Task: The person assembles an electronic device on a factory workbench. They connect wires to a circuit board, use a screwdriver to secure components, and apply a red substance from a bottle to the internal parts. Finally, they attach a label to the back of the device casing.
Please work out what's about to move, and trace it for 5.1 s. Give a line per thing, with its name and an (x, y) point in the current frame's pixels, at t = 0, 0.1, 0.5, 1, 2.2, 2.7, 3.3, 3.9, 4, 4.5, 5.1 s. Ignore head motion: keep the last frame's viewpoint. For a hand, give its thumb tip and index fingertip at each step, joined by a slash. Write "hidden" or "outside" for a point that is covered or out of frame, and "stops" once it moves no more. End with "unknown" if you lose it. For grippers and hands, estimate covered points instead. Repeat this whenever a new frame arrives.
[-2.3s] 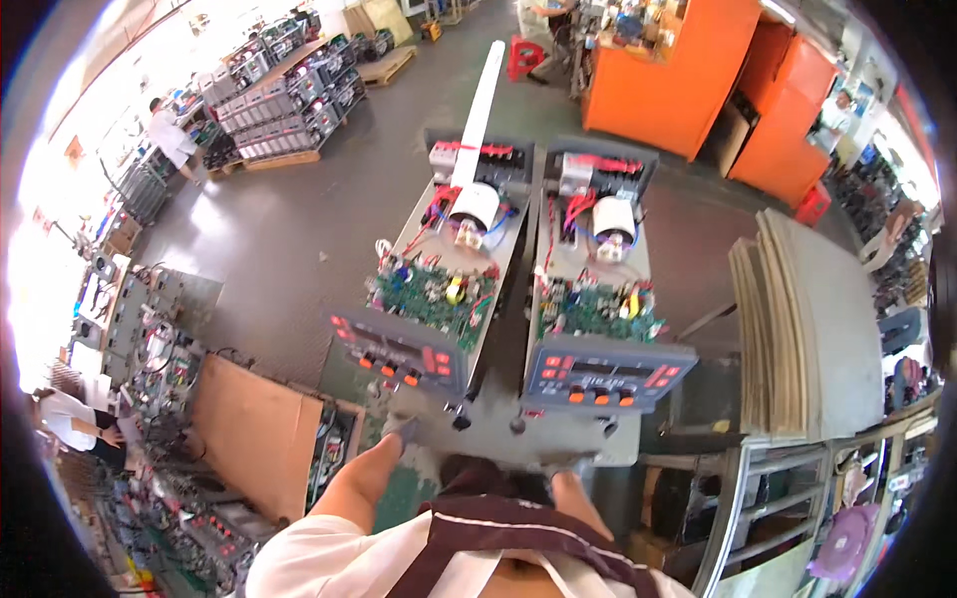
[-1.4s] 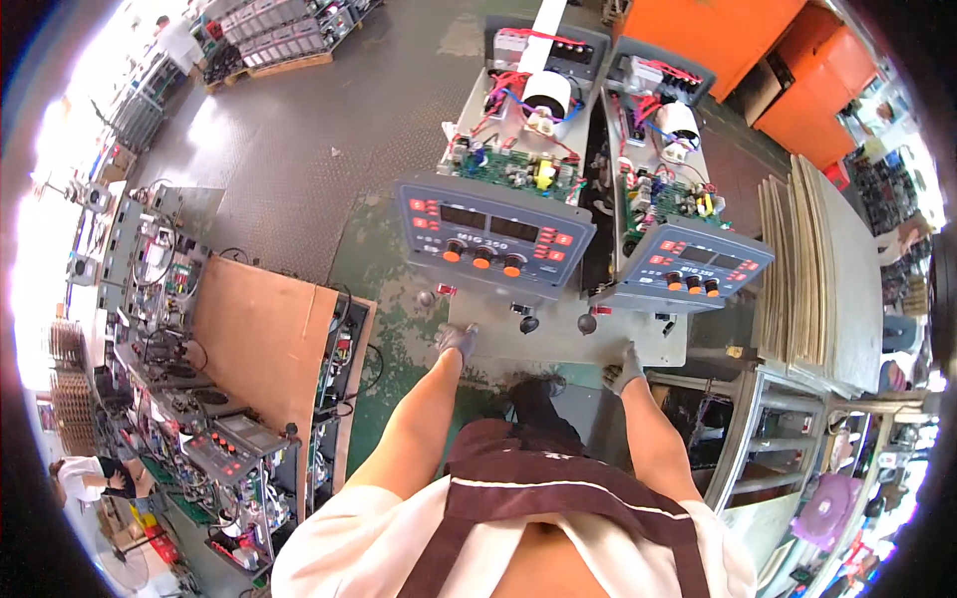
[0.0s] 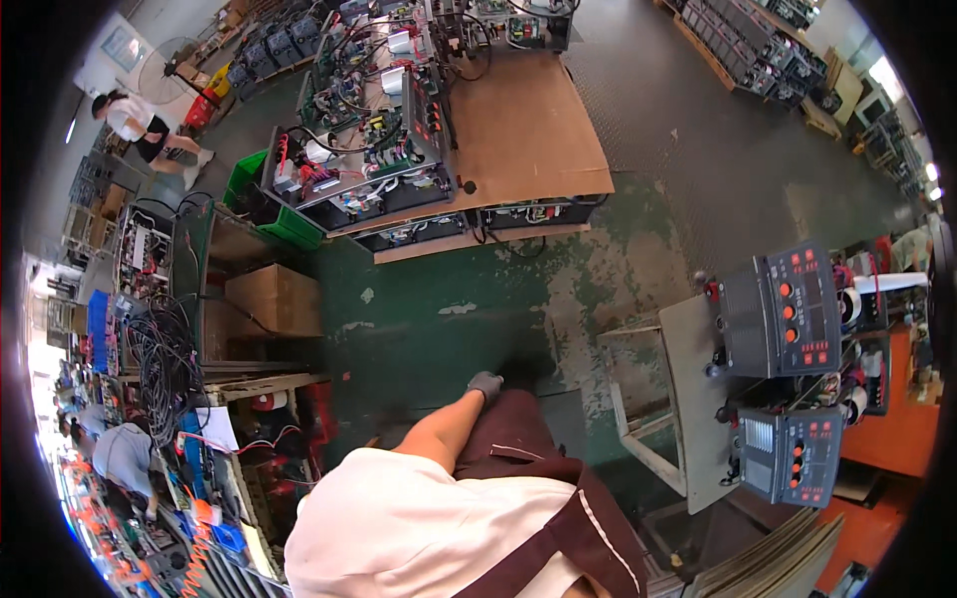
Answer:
left hand: (499, 376)/(495, 380) (494, 383)/(487, 387) (499, 313)/(493, 315) (578, 345)/(572, 341) outside/(581, 595) (574, 597)/(583, 590) outside (748, 555)/(736, 536) (754, 551)/(748, 535) outside/(767, 576) outside
right hand: (619, 483)/(614, 483) (615, 484)/(610, 483) (614, 473)/(609, 471) (575, 506)/(569, 504) outside outside outside outside outside outside outside

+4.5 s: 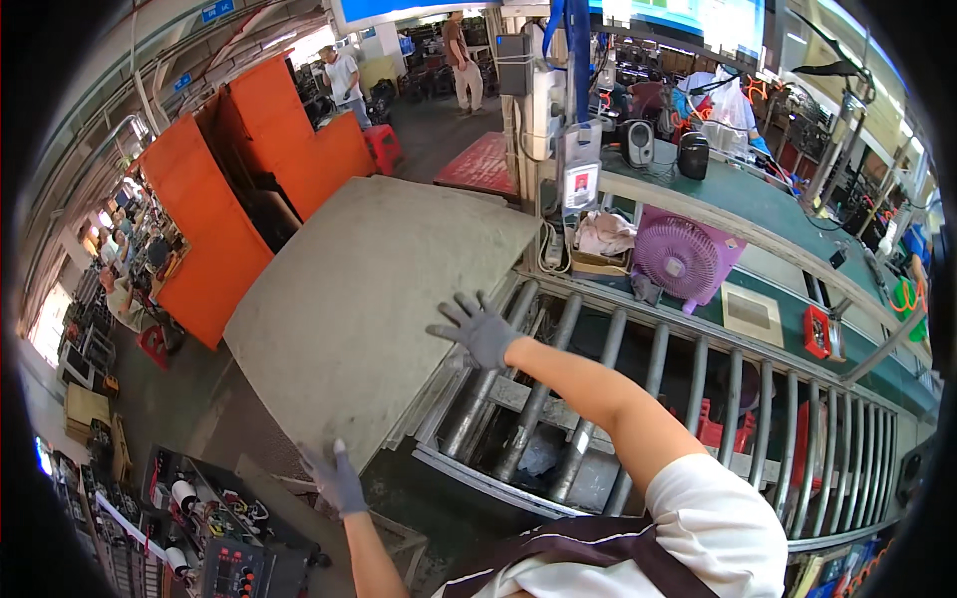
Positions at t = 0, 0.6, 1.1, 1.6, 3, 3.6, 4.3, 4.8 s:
gray work board: (366, 306) (397, 251) stops
open welding machine with green circuit board: hidden hidden hidden hidden (866, 468) (832, 445) (840, 461) (846, 466)
left hand: (337, 445)/(296, 445) (444, 390)/(406, 361) (693, 413)/(676, 393) (674, 419)/(652, 416) (842, 358)/(838, 367) (846, 387)/(836, 395) (841, 415)/(840, 414) (870, 412)/(864, 401)
right hand: (449, 368)/(428, 329) (497, 445)/(490, 415) (816, 529)/(819, 537) unknown

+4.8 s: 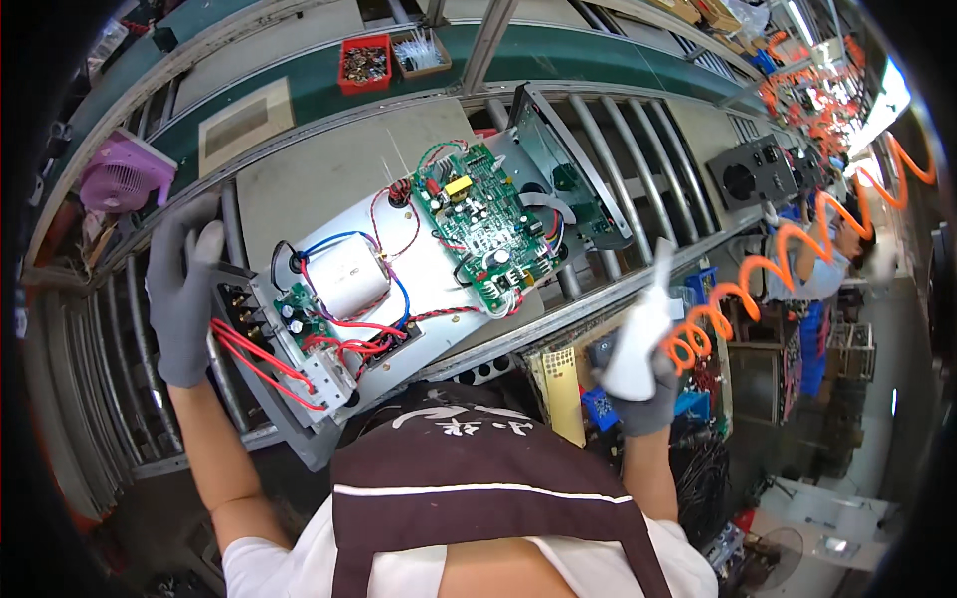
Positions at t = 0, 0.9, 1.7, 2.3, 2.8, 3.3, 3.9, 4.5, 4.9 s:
open welding machine with green circuit board: (411, 262) (411, 262) (411, 262) (411, 262) (411, 262) (384, 270) (396, 259) (384, 277) (346, 305)
white glue bottle: (639, 336) (499, 257) (488, 259) (497, 259) (633, 312) (678, 341) (672, 350) stops
red wires with ring terminals: (262, 359) (262, 359) (262, 359) (262, 359) (262, 359) (262, 359) (262, 359) (262, 359) (177, 357)
left hand: (213, 227)/(220, 202) (507, 234)/(494, 272) (507, 237)/(495, 255) (503, 233)/(486, 252) (459, 424)/(470, 369) (301, 426)/(242, 413) (293, 383)/(232, 360) (268, 371)/(232, 376) (241, 381)/(214, 377)
right hand: (667, 352)/(636, 322) (520, 250)/(484, 269) (518, 248)/(475, 255) (519, 249)/(477, 245) (607, 338)/(601, 304) (687, 329)/(692, 319) (586, 263)/(593, 229) (570, 252)/(584, 240) (586, 351)/(615, 306)

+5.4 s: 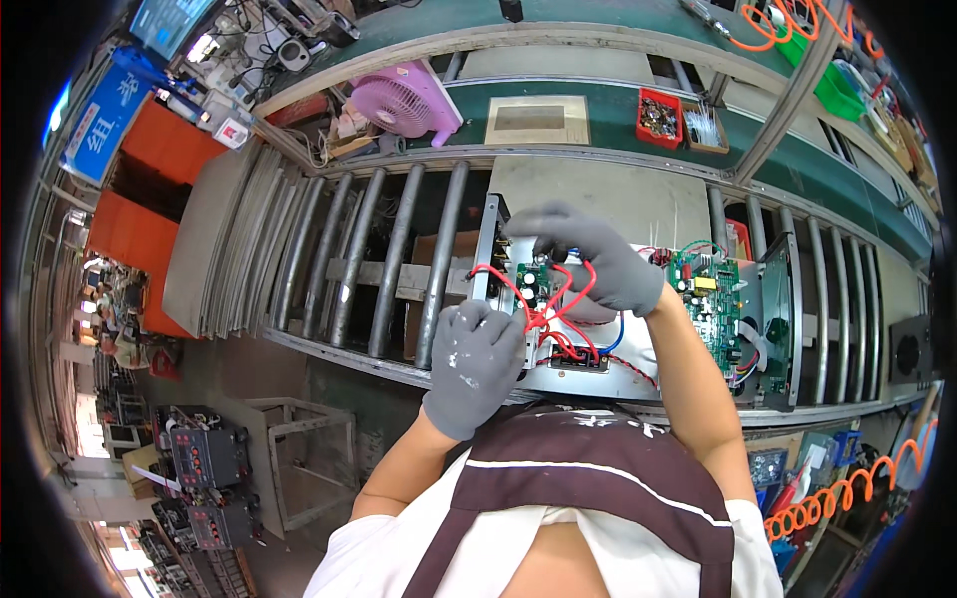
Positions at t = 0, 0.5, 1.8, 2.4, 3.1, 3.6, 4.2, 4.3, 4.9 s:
red wires with ring terminals: (531, 296) (546, 315) (522, 288) (525, 285) (490, 300) (498, 291) (523, 294) (513, 297) (519, 289)
left hand: (513, 345)/(524, 317) (516, 354)/(523, 322) (504, 294)/(500, 249) (510, 287)/(504, 238) (454, 263)/(464, 248) (469, 272)/(460, 232) (463, 260)/(452, 222) (446, 266)/(437, 231) (474, 273)/(475, 255)
right hand: (548, 273)/(515, 233) (512, 272)/(514, 236) (561, 260)/(553, 251) (542, 256)/(520, 248) (513, 232)/(510, 223) (509, 234)/(495, 216) (548, 254)/(546, 242) (528, 254)/(527, 245) (499, 247)/(497, 238)

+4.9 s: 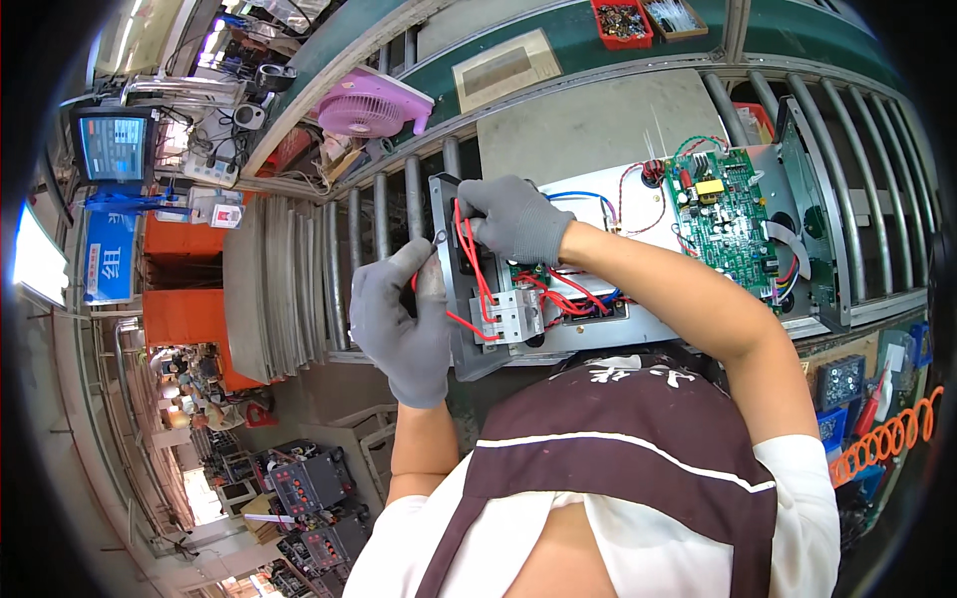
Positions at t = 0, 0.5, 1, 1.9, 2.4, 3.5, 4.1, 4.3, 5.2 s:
red wires with ring terminals: (471, 269) (475, 276) (467, 287) (448, 237) (452, 237) (459, 261) (480, 294) (471, 301) (462, 281)
left hand: (430, 266)/(420, 251) (470, 253)/(470, 237) (464, 240)/(462, 234) (450, 235)/(427, 200) (452, 233)/(429, 202) (447, 206)/(430, 193) (471, 237)/(463, 225) (458, 250)/(450, 233) (414, 268)/(413, 253)
right hand: (471, 221)/(468, 213) (470, 227)/(459, 223) (463, 223)/(446, 221) (450, 209)/(451, 195) (459, 198)/(453, 187) (457, 221)/(442, 193) (466, 224)/(461, 210) (460, 227)/(458, 217) (454, 221)/(439, 188)

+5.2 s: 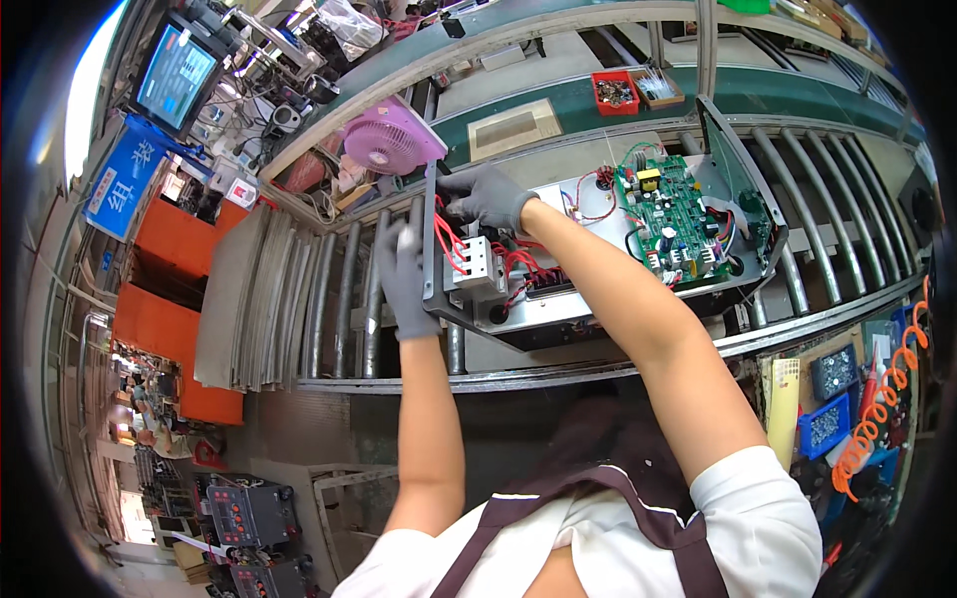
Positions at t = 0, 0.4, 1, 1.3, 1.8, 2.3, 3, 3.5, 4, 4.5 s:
red wires with ring terminals: (449, 242) (437, 243) (419, 246) stops
left hand: (409, 230)/(409, 226) (514, 401)/(514, 401) (779, 442)/(790, 444) (792, 440)/(801, 431) (796, 440)/(797, 439) (815, 434)/(816, 432) (714, 376)/(714, 386) (461, 371)/(464, 396) (448, 360)/(453, 383) (457, 365)/(463, 388)
right hand: (447, 206)/(439, 184) (647, 331)/(642, 312) (828, 412)/(835, 396) (818, 387)/(827, 371) (814, 374)/(814, 370) (847, 377)/(845, 371) (685, 365)/(687, 358) (471, 214)/(477, 209) (439, 215)/(446, 213) (440, 220)/(447, 215)

